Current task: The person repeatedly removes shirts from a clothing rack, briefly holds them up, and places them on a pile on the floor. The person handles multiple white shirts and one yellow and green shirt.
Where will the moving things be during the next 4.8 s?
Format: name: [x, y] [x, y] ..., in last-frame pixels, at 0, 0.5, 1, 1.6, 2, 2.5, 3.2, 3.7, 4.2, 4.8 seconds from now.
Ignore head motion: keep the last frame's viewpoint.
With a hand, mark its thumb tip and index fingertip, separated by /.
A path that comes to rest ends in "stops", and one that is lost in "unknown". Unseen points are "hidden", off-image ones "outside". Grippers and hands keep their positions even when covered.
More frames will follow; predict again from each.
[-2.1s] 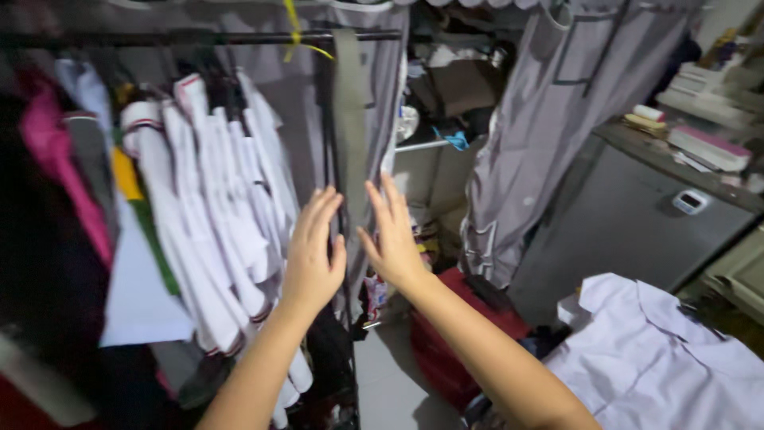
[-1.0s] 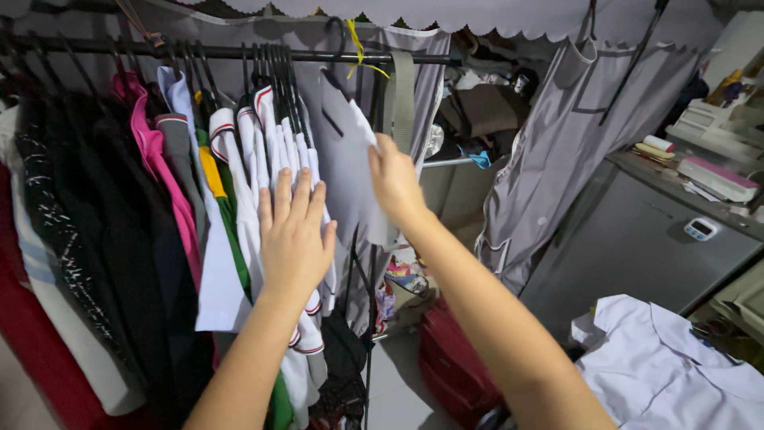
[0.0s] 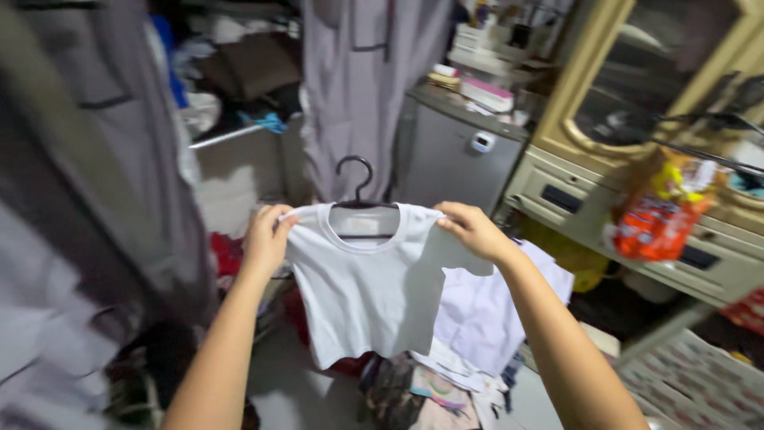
small plain white T-shirt on hanger: [368, 277] [465, 269] [492, 276] [490, 276] [490, 288] stops
white collared blouse with dark piping on hanger: hidden hidden hidden hidden hidden hidden hidden outside outside [11, 269]
left hand: [294, 216]/[290, 213] [392, 223]/[386, 218] [455, 238]/[455, 223] [451, 266]/[457, 244] [445, 267]/[450, 243] [389, 266]/[391, 248] [176, 273]/[160, 238] outside outside outside
right hand: [437, 222]/[433, 214] [525, 261]/[521, 258] [546, 258]/[544, 260] [531, 263]/[547, 252] [511, 258]/[526, 237] [442, 243]/[448, 213] [223, 264]/[202, 217] outside outside [21, 207]/outside

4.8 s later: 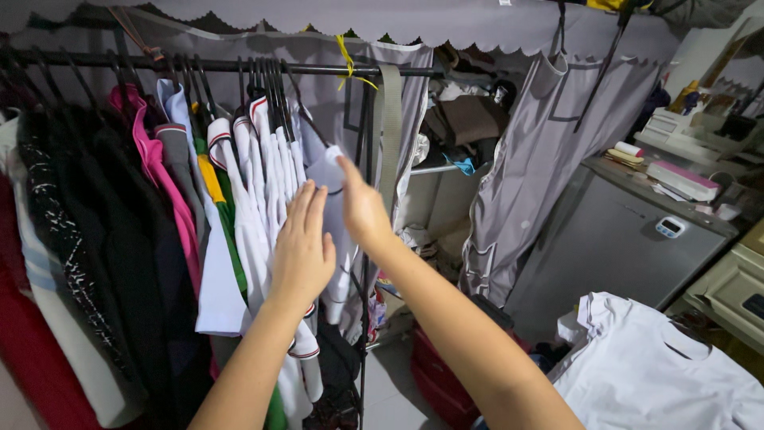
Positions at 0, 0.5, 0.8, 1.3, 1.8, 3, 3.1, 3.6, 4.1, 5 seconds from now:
white collared blouse with dark piping on hanger: [332, 221] [365, 225] [428, 271] [525, 307] [625, 298] [647, 374] [646, 373] [641, 373] [638, 373] [685, 383]
left hand: [325, 236]/[319, 188] [338, 240]/[332, 194] [387, 228]/[374, 190] [452, 222]/[445, 219] [560, 241]/[553, 236] [574, 358]/[571, 349] [580, 363]/[578, 351] [558, 358]/[556, 333] [548, 365]/[547, 339] [475, 280]/[482, 258]
right hand: [345, 184]/[342, 156] [399, 183]/[396, 156] [474, 223]/[466, 198] [593, 267]/[585, 255] [693, 289]/[696, 269] [754, 378]/[757, 379] [753, 381]/[755, 384] [728, 371]/[728, 372] [703, 361]/[723, 347] [537, 285]/[545, 250]

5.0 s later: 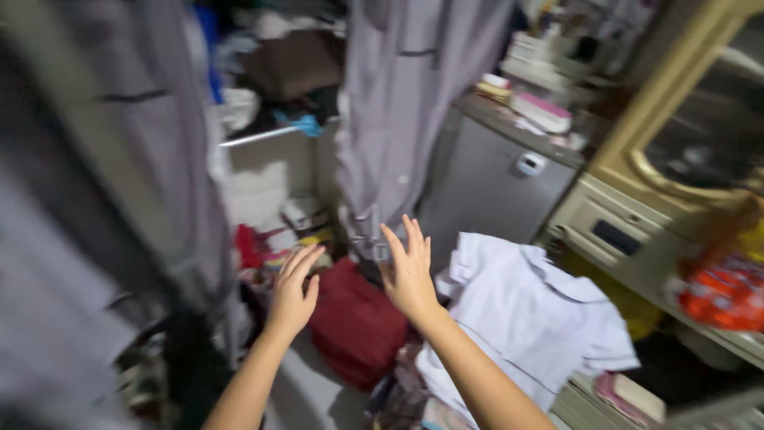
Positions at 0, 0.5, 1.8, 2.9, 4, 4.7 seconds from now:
white T-shirt with green logo on hanger: hidden outside [38, 292] [457, 307] [520, 320] [520, 321]
left hand: [315, 276]/[319, 249] [78, 320]/[72, 281] outside [369, 224]/[365, 215] [469, 327]/[463, 299] [473, 332]/[471, 296]
right hand: [386, 267]/[385, 227] [147, 292]/[134, 240] [145, 179]/[162, 170] [554, 276]/[557, 272] [601, 292]/[605, 288] [562, 298]/[587, 276]

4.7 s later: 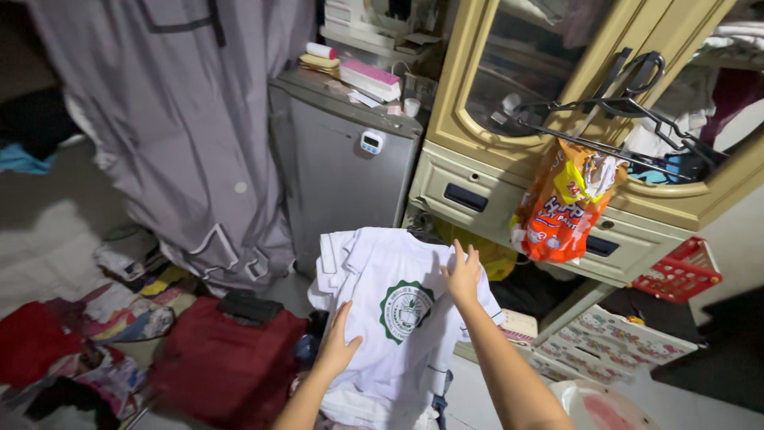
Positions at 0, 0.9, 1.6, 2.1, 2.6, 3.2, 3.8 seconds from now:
white T-shirt with green logo on hanger: [402, 311] [382, 386] stops
left hand: [360, 339]/[348, 302] outside unknown
right hand: [441, 268]/[457, 240] [90, 366]/[62, 295] unknown

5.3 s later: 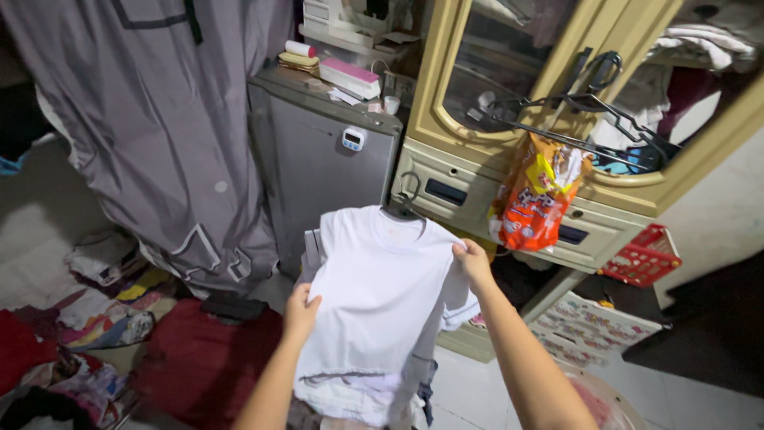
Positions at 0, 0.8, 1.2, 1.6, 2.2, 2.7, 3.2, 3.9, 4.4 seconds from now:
plain white crew-neck T-shirt on hanger: [376, 293] [371, 304] [385, 330] stops
left hand: [322, 296]/[317, 287] [318, 328]/[306, 300] [291, 328]/[278, 295] [160, 369]/[148, 335] unknown
right hand: [453, 244]/[451, 244] [428, 253]/[444, 229] [376, 249]/[392, 217] [250, 267]/[252, 213] outside unknown

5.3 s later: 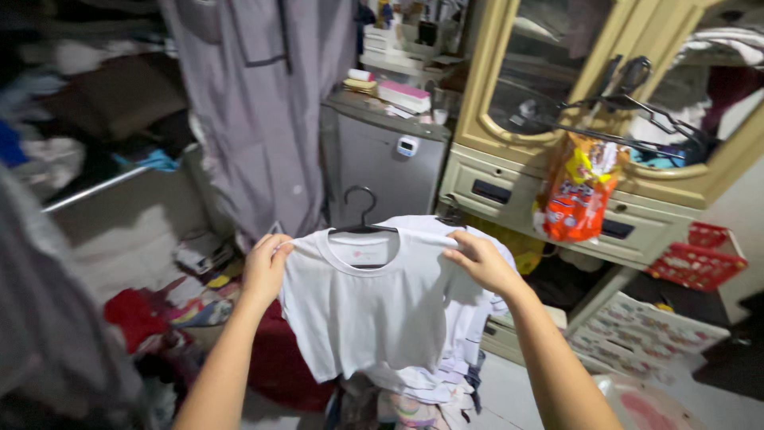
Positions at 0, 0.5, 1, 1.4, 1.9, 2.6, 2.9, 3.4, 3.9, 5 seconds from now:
white T-shirt with red neck label on hanger: [368, 305] [435, 291] [439, 282] [435, 285] [433, 296] stops
left hand: [291, 245]/[289, 243] [369, 278]/[367, 268] [385, 268]/[377, 246] [385, 272]/[378, 249] [360, 276]/[358, 252] [214, 333]/[207, 303] [67, 391]/[43, 353] outside outside outside
right hand: [445, 255]/[448, 247] [509, 250]/[504, 249] [499, 247]/[498, 246] [495, 253]/[507, 235] [443, 243]/[454, 218] [284, 277]/[286, 234] [157, 318]/[147, 262] outside outside [90, 332]/[106, 319]

